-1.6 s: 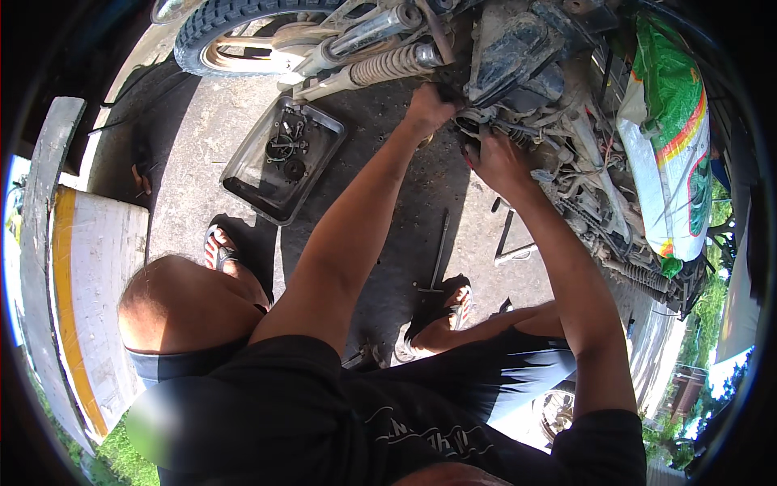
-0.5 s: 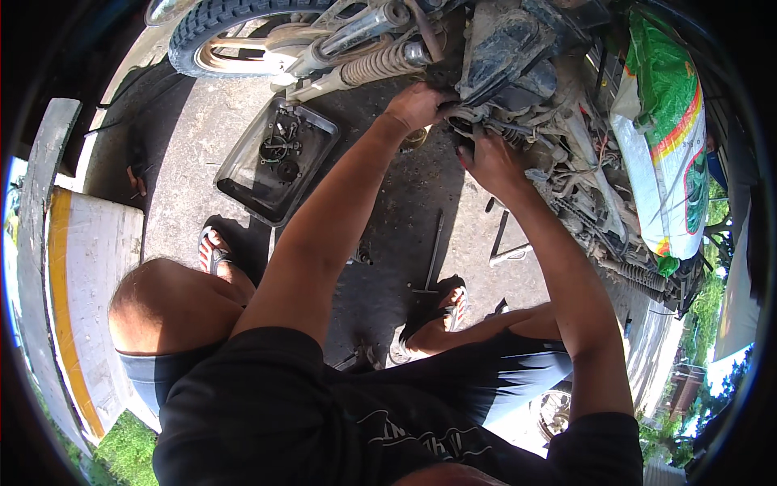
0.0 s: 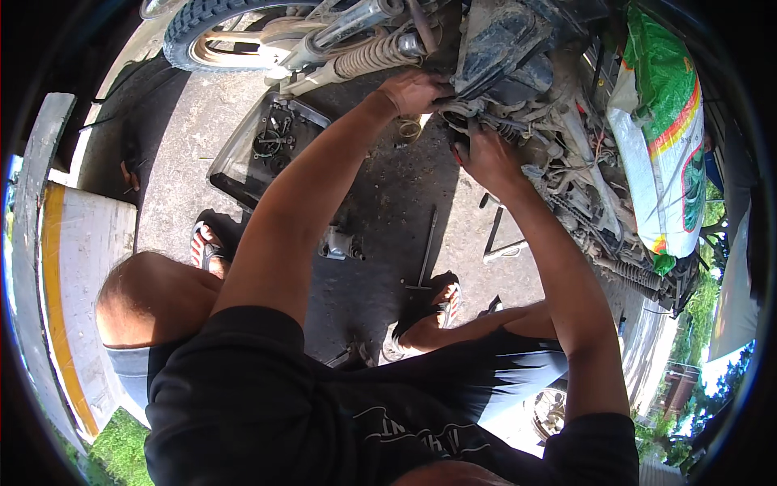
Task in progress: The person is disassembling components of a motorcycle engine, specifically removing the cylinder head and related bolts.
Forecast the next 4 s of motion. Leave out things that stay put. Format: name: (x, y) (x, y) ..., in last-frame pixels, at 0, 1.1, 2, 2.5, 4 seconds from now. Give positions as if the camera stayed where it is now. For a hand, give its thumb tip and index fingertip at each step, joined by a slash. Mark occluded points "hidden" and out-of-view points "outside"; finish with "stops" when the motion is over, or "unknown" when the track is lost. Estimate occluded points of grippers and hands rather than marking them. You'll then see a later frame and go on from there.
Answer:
left hand: (440, 107)/(448, 94) (448, 109)/(440, 88) (455, 94)/(453, 82) (344, 114)/(334, 116) (452, 93)/(446, 91)

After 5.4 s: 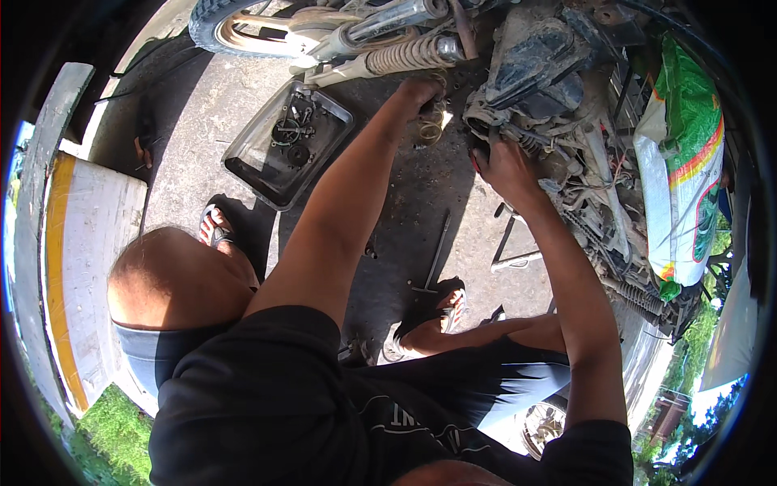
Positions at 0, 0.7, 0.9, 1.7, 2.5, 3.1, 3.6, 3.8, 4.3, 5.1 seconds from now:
metal T-handle socket wrench: (438, 253) (438, 253) (438, 253) (438, 253) (438, 253) (438, 253) (438, 253) (438, 253) (437, 238) (478, 152)
left hand: (440, 92)/(435, 98) (464, 86)/(460, 84) (485, 85)/(481, 78) (488, 80)/(482, 77) (482, 83)/(480, 71) (333, 119)/(326, 113) (393, 145)/(383, 143) (398, 157)/(386, 151) (412, 161)/(407, 150) (439, 144)/(437, 135)
right hand: (480, 152)/(492, 136) (480, 152)/(492, 138) (480, 152)/(491, 135) (480, 154)/(491, 133) (480, 154)/(492, 133) (478, 152)/(492, 134) (429, 216)/(437, 209) (423, 254)/(425, 254) (421, 243)/(431, 238) (512, 157)/(495, 145)

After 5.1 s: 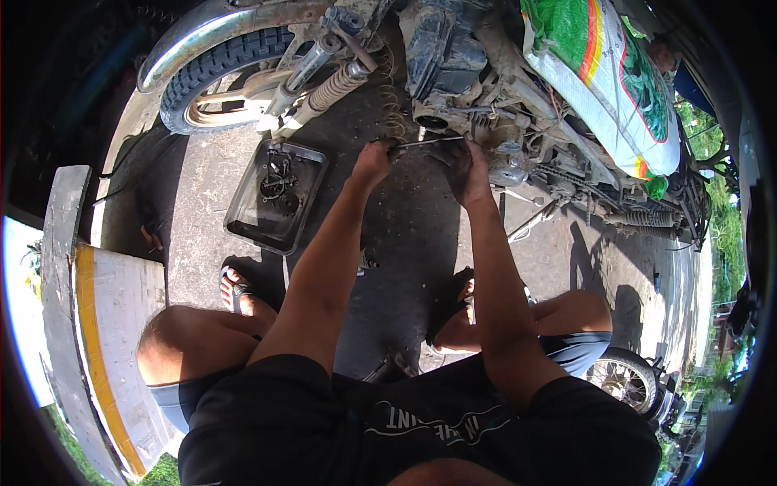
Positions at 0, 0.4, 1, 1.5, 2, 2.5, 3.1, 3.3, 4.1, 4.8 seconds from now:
metal T-handle socket wrench: (427, 142) (424, 130) (425, 136) (417, 123) (421, 124) (429, 128) (431, 137) (431, 134) (429, 138) (426, 162)
left hand: (403, 152)/(400, 145) (389, 134)/(387, 126) (396, 149)/(386, 148) (398, 127)/(381, 120) (396, 122)/(386, 118) (410, 129)/(396, 125) (411, 151)/(405, 147) (407, 146)/(399, 143) (412, 142)/(396, 140) (410, 160)/(396, 155)
right hand: (465, 137)/(448, 133) (466, 128)/(448, 126) (470, 125)/(457, 129) (464, 121)/(450, 124) (466, 120)/(448, 126) (473, 116)/(458, 118) (432, 125)/(426, 128) (436, 124)/(426, 128) (436, 121)/(423, 121) (440, 138)/(427, 138)

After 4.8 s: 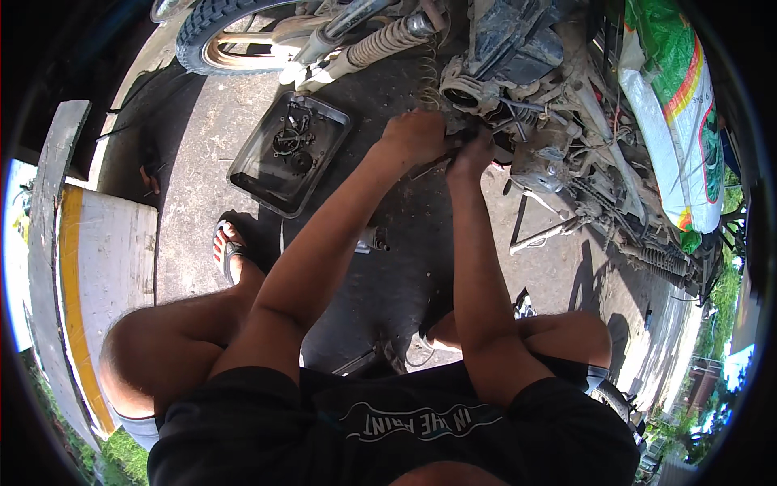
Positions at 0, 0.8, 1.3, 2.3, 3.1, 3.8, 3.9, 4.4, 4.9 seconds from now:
metal T-handle socket wrench: (465, 148) (426, 240) stops
finned metal cylinder head: (467, 89) (480, 92) (476, 93) (453, 70) (414, 78) (427, 169) (426, 174) (413, 193) (411, 199)
left hand: (445, 142)/(431, 133) (468, 103)/(473, 69) (462, 94)/(476, 60) (437, 79)/(448, 30) (399, 98)/(397, 58) (394, 174)/(416, 162) (396, 176)/(415, 165) (390, 171)/(392, 157) (405, 181)/(393, 162)
right hand: (480, 125)/(465, 122) (506, 121)/(497, 119) (534, 115)/(533, 128) (498, 113)/(501, 101) (433, 105)/(430, 98) (457, 155)/(442, 156) (454, 161)/(440, 159) (437, 187)/(434, 186) (432, 189)/(440, 187)

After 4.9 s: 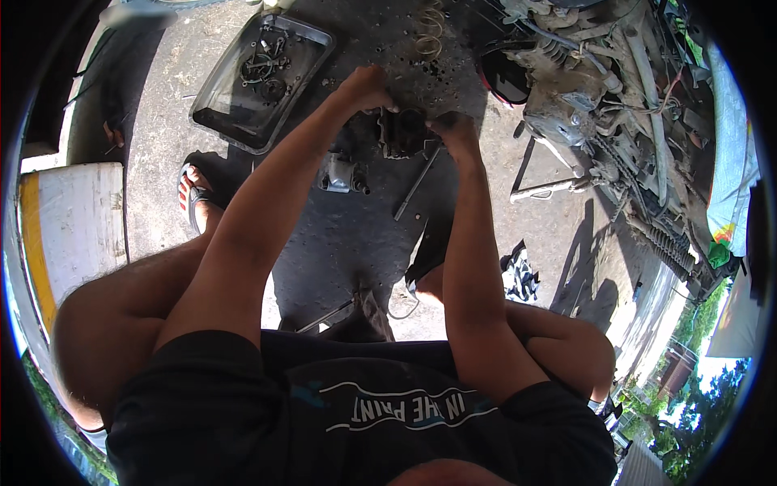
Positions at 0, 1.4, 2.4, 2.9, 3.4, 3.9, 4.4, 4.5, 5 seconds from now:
finned metal cylinder head: (402, 131) (404, 133) (404, 134) (404, 136) (408, 125) (407, 119) (408, 112) (405, 105) (388, 120)
left hand: (395, 110)/(382, 88) (392, 111)/(389, 103) (417, 102)/(415, 93) (421, 110)/(428, 100) (350, 67)/(339, 66) (403, 97)/(397, 106) (376, 77)/(372, 80) (367, 68)/(366, 72) (368, 47)/(367, 55)
right hand: (428, 121)/(438, 119) (423, 125)/(442, 119) (463, 126)/(471, 121) (438, 131)/(441, 125) (382, 131)/(426, 105) (433, 110)/(423, 111) (402, 107)/(426, 93) (392, 109)/(423, 86) (436, 113)/(447, 118)

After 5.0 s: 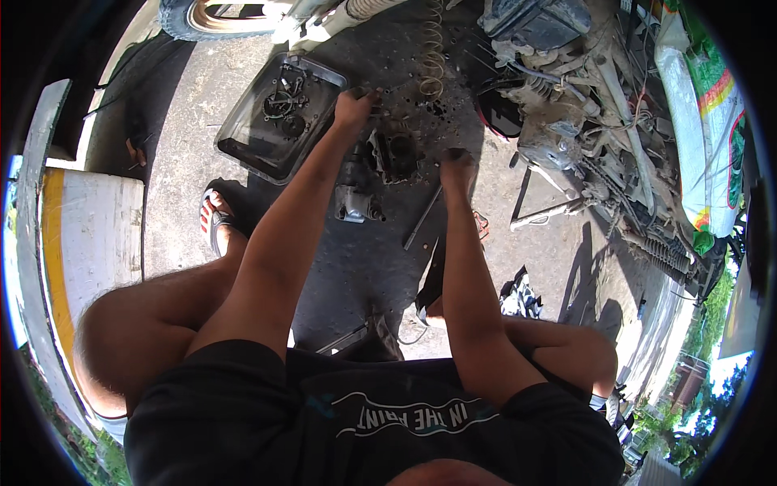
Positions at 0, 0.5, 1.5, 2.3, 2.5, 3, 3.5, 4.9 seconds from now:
metal T-handle socket wrench: (426, 213) (446, 190) (496, 85) (498, 109) (501, 95) (502, 85) (504, 97) (520, 99)
left hand: (379, 90)/(378, 97) (411, 92)/(406, 92) (456, 67)/(442, 55) (446, 105)/(437, 93) (452, 77)/(448, 67) (438, 70)/(443, 61) (443, 93)/(440, 85) (551, 67)/(532, 38)
right hand: (440, 149)/(450, 154) (448, 178)/(452, 180) (507, 84)/(501, 78) (505, 101)/(499, 97) (509, 87)/(496, 85) (516, 80)/(498, 80) (511, 91)/(497, 89) (507, 86)/(496, 80)

